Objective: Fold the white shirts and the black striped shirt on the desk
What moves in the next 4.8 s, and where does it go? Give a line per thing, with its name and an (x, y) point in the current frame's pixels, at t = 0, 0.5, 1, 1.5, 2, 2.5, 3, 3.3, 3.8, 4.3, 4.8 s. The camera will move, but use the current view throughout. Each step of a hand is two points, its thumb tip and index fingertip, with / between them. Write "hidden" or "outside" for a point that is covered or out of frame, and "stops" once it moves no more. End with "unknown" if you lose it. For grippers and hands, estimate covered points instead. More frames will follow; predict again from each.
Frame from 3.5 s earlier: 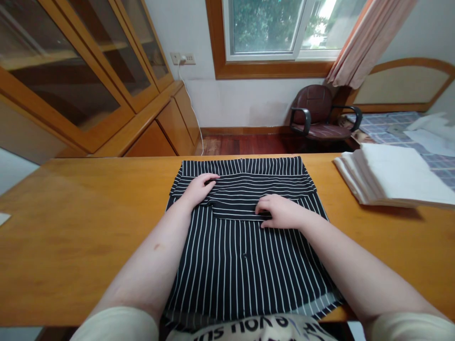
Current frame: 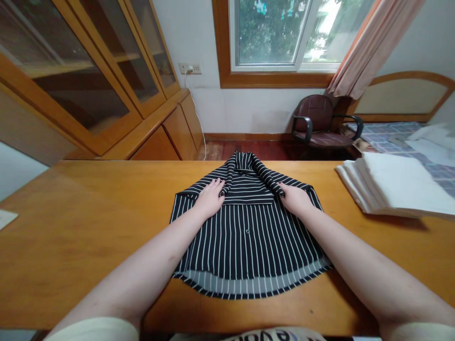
black striped shirt: (247, 223) (247, 213) (250, 230) (252, 230) (252, 209) (253, 210) (254, 215) (255, 214) (254, 228) stops
left hand: (222, 195)/(224, 182) (220, 178)/(222, 176) (168, 187)/(172, 186) (191, 226)/(200, 213) (196, 208)/(197, 202) (170, 206)/(179, 204) (190, 233)/(196, 219) (184, 227)/(190, 227) (171, 256)/(182, 251) (170, 261)/(168, 265) (176, 195)/(172, 197)
right hand: (282, 195)/(275, 184) (279, 184)/(273, 181) (339, 196)/(336, 192) (322, 221)/(312, 212) (313, 200)/(311, 192) (339, 207)/(330, 201) (333, 214)/(337, 212) (324, 217)/(332, 215) (331, 234)/(337, 222) (333, 241)/(336, 225) (323, 207)/(331, 204)

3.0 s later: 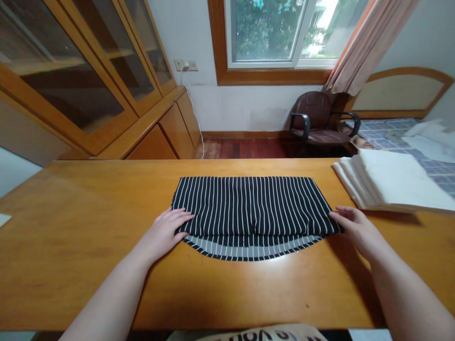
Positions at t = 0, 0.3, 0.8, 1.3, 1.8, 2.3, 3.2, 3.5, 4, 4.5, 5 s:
black striped shirt: (252, 213) (252, 212) (252, 226) (252, 228) (251, 229) (250, 228) (250, 228) (249, 211) (251, 193) stops
left hand: (187, 232)/(194, 217) (182, 226)/(187, 226) (168, 255)/(180, 250) (168, 260)/(165, 264) (173, 194)/(169, 196) (180, 188)/(178, 191) (239, 226)/(235, 197) (237, 204)/(233, 185) (238, 186)/(233, 170) (246, 210)/(243, 190) (236, 204)/(243, 198)
right hand: (330, 211)/(334, 208) (320, 214)/(328, 212) (327, 230)/(333, 218) (330, 237)/(333, 221) (319, 204)/(328, 201) (309, 188)/(313, 192) (259, 222)/(259, 198) (259, 207)/(260, 187) (264, 184)/(266, 169) (258, 211)/(257, 188) (264, 201)/(257, 196)

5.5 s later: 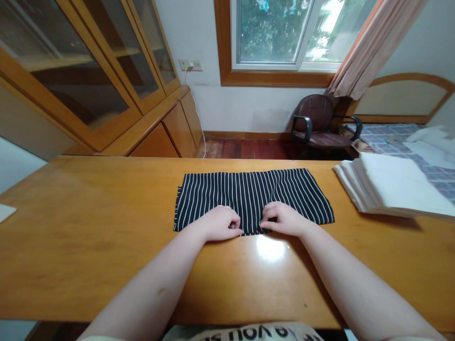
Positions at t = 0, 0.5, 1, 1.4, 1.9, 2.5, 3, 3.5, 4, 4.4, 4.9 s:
left hand: (241, 232)/(234, 233) (251, 232)/(252, 202) (228, 207)/(210, 194) (219, 197)/(208, 185) (205, 190)/(193, 181) (206, 190)/(194, 180) (179, 190)/(175, 196) (183, 186)/(183, 185) (180, 188)/(177, 181) (245, 208)/(247, 191) (218, 197)/(210, 185)
right hand: (261, 227)/(265, 229) (254, 227)/(253, 198) (260, 228)/(261, 195) (259, 218)/(261, 196) (272, 200)/(279, 186) (288, 189)/(300, 180) (292, 186)/(303, 180) (290, 187)/(301, 181) (291, 188)/(303, 180) (249, 209)/(252, 190) (249, 228)/(252, 196)

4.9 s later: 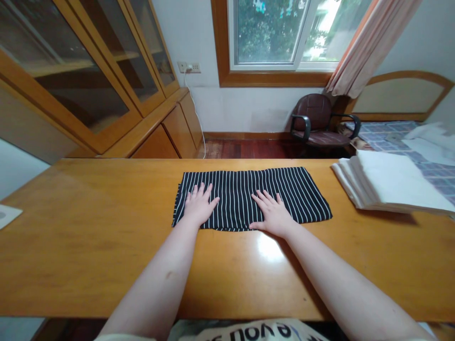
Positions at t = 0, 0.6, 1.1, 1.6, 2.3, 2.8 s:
black striped shirt: (250, 198) (251, 198) (252, 199) (253, 197) (273, 198) (273, 200)
left hand: (219, 197)/(211, 184) (189, 195)/(177, 190) (190, 200)/(183, 199) (197, 190)/(199, 183) (272, 203)/(267, 185) (234, 182)/(236, 166)
right hand: (250, 226)/(252, 195) (252, 222)/(253, 194) (253, 220)/(255, 195) (252, 221)/(244, 203) (275, 191)/(267, 182) (268, 205)/(265, 196)

